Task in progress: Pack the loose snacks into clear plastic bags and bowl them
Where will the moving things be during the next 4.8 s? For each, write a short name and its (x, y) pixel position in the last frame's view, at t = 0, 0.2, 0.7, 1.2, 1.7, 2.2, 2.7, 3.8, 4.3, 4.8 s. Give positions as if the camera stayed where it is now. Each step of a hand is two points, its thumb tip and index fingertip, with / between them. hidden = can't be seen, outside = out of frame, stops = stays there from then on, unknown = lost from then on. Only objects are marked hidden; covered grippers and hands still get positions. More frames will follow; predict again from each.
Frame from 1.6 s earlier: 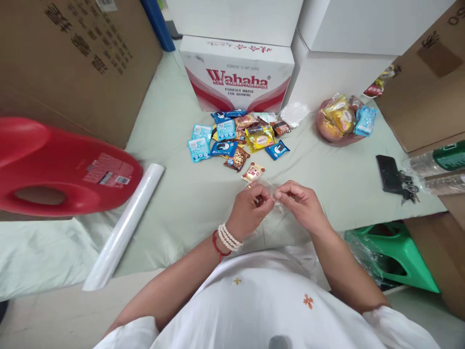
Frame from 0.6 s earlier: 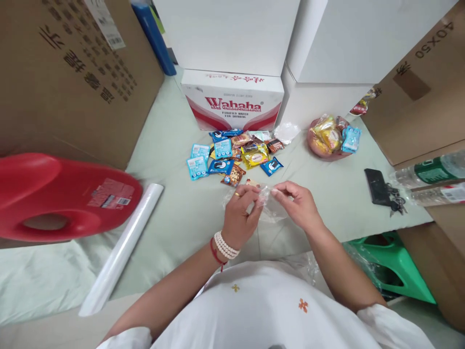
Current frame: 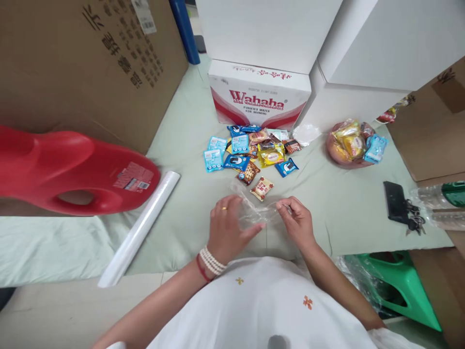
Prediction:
clear plastic bag: (260, 208) (266, 211) (267, 208) (253, 226) (261, 232) (264, 225) stops
brown cookie packet: (248, 174) (248, 174) (248, 174) (248, 174) (248, 174) (248, 174) (248, 174) (261, 164) (223, 161) (280, 208)
dark blue snack packet: (236, 162) (236, 162) (236, 162) (236, 162) (236, 162) (236, 162) (236, 162) (236, 162) (253, 184) (272, 207)
left hand: (254, 217)/(242, 203) (250, 205)/(249, 215) (253, 213)/(258, 207) (232, 219)/(228, 202) (240, 204)/(243, 210) (243, 210)/(248, 207) (215, 203)/(214, 200) (247, 230)/(248, 208) (247, 230)/(248, 208) (248, 224)/(246, 202)
right hand: (278, 204)/(276, 208) (288, 207)/(285, 211) (278, 199)/(273, 201) (273, 201)/(273, 210) (290, 217)/(286, 214) (284, 190)/(282, 199) (296, 192)/(295, 201) (260, 172)/(257, 162) (230, 164)/(229, 156) (278, 214)/(279, 207)

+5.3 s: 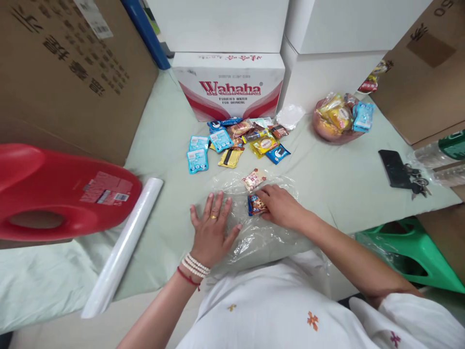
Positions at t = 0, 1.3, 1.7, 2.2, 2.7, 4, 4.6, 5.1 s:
clear plastic bag: (262, 221) (258, 194) (261, 195) (257, 195) (252, 196) (275, 200) (255, 193) (335, 127)
brown cookie packet: (258, 205) (268, 198) (271, 200) (261, 197) (259, 198) (269, 198) (256, 193) hidden
dark blue snack packet: (251, 206) (253, 199) (252, 200) (251, 202) (250, 203) (256, 195) (251, 198) (333, 131)
left hand: (236, 222)/(233, 197) (249, 220)/(265, 210) (261, 205)/(269, 198) (259, 204)/(261, 207) (237, 197)/(232, 192) (262, 212)/(271, 200) (240, 201)/(242, 194) (236, 209)/(239, 207)
right hand: (263, 214)/(257, 195) (283, 191)/(285, 198) (274, 172)/(273, 166) (266, 201)/(260, 203) (268, 211)/(249, 208) (290, 201)/(289, 202) (252, 199)/(254, 194) (346, 124)/(333, 122)

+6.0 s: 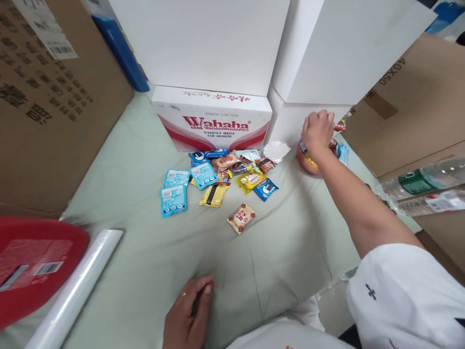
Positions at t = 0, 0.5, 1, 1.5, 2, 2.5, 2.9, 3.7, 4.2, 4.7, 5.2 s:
second clear plastic bag: hidden (288, 150) (269, 216) (269, 225) (273, 230) (317, 201) (281, 235) (266, 233) (270, 237) (259, 242) (256, 237)
small folded clear plastic bag: hidden (282, 151) (273, 219) (275, 231) (258, 239) (274, 167) (274, 172) stops
left hand: (211, 288)/(215, 281) (204, 277)/(205, 273) (245, 211)/(256, 222) (255, 230)/(251, 216) (260, 247)/(251, 233) (274, 179)/(266, 159) (279, 231)/(270, 233) (264, 248)/(260, 250) (260, 253)/(259, 249) (242, 249)/(238, 249) (229, 263)/(231, 263)
right hand: (303, 123)/(303, 126) (292, 150)/(296, 154) (278, 216)/(274, 215) (277, 225)/(273, 224) (302, 215)/(303, 212) (329, 215)/(330, 213) (284, 242)/(279, 231) (285, 240)/(282, 242) (287, 236)/(283, 236) (282, 243)/(282, 248) (274, 239)/(273, 237)

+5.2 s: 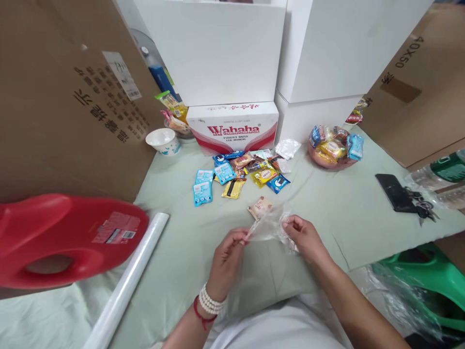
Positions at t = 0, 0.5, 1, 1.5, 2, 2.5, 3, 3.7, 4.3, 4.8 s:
second clear plastic bag: (270, 225) (260, 237) (255, 258) (278, 248) (267, 239) (271, 253) (271, 253) (271, 253) (271, 253) (268, 250)
yellow snack packet with dark stripe: (233, 189) (233, 189) (233, 189) (233, 189) (233, 189) (233, 189) (246, 183) (236, 181) (265, 234) (269, 238)
reddish-brown snack packet: (240, 174) (240, 174) (240, 174) (240, 174) (240, 174) (240, 174) (238, 180) (236, 187) (258, 239) (258, 241)
left hand: (244, 237)/(246, 239) (238, 230)/(236, 237) (222, 269)/(212, 257) (251, 246)/(259, 227) (247, 259)/(256, 240) (245, 251)/(246, 230) (248, 253)/(246, 232) (245, 252)/(246, 232) (244, 258)/(235, 234) (234, 300)/(239, 287)
right hand: (283, 221)/(284, 222) (271, 232)/(270, 238) (290, 229)/(293, 233) (302, 228)/(303, 228) (275, 273)/(261, 260) (259, 193)/(249, 193) (247, 189)/(244, 178) (240, 187)/(237, 172) (268, 247)/(261, 223) (304, 292)/(293, 285)

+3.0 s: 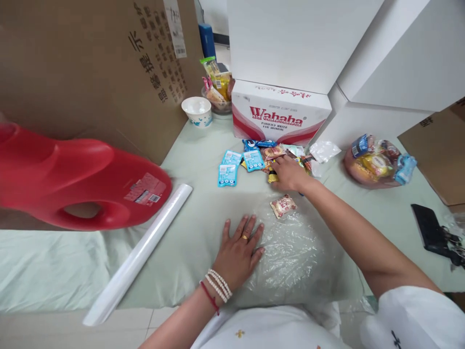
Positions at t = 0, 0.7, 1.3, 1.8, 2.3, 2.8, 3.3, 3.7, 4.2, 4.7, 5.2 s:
second clear plastic bag: (289, 254) (289, 254) (289, 254) (282, 251) (281, 236) (284, 230) (290, 232) (278, 235) (273, 236) (266, 240) (271, 240)
yellow snack packet with dark stripe: (272, 177) (263, 172) (285, 235) (289, 240) (289, 240) (297, 242) (292, 238) (290, 238) (281, 235) stops
reddish-brown snack packet: (268, 172) (262, 178) (276, 238) (275, 239) (275, 239) hidden hidden hidden (276, 247) (274, 246) hidden
left hand: (264, 249)/(265, 227) (261, 247)/(264, 226) (259, 252)/(253, 226) (243, 290)/(248, 279) (255, 224)/(249, 226) (289, 250)/(298, 242) (291, 246)/(297, 238) (290, 247)/(295, 246) (252, 217)/(246, 211) (239, 266)/(236, 272) (266, 248)/(263, 249)
right hand: (273, 184)/(271, 171) (267, 179)/(266, 164) (286, 248)/(282, 222) (314, 304)/(303, 293) (321, 240)/(315, 240) (317, 234)/(312, 233) (293, 206)/(290, 199) (303, 254)/(287, 243) (295, 251)/(276, 244) (299, 250)/(278, 245) (294, 252)/(275, 248)

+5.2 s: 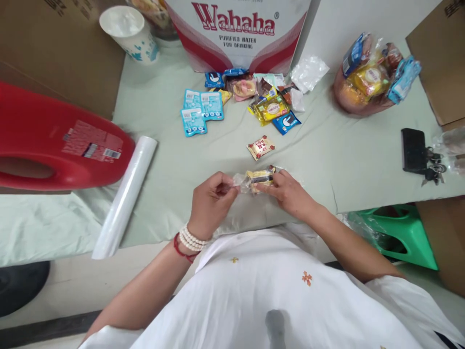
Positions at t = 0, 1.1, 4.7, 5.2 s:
second clear plastic bag: (248, 181) (256, 170) hidden hidden
yellow snack packet with dark stripe: (259, 178) (255, 169) hidden hidden
white paper cup with teal print: (130, 34) (130, 34) (170, 75) (244, 145)
left hand: (240, 186)/(238, 187) (258, 197)/(271, 183) (167, 91)/(168, 92) (232, 167)/(247, 162)
right hand: (272, 189)/(254, 188) (263, 169)/(257, 171) (387, 145)/(388, 131) (242, 153)/(240, 152)

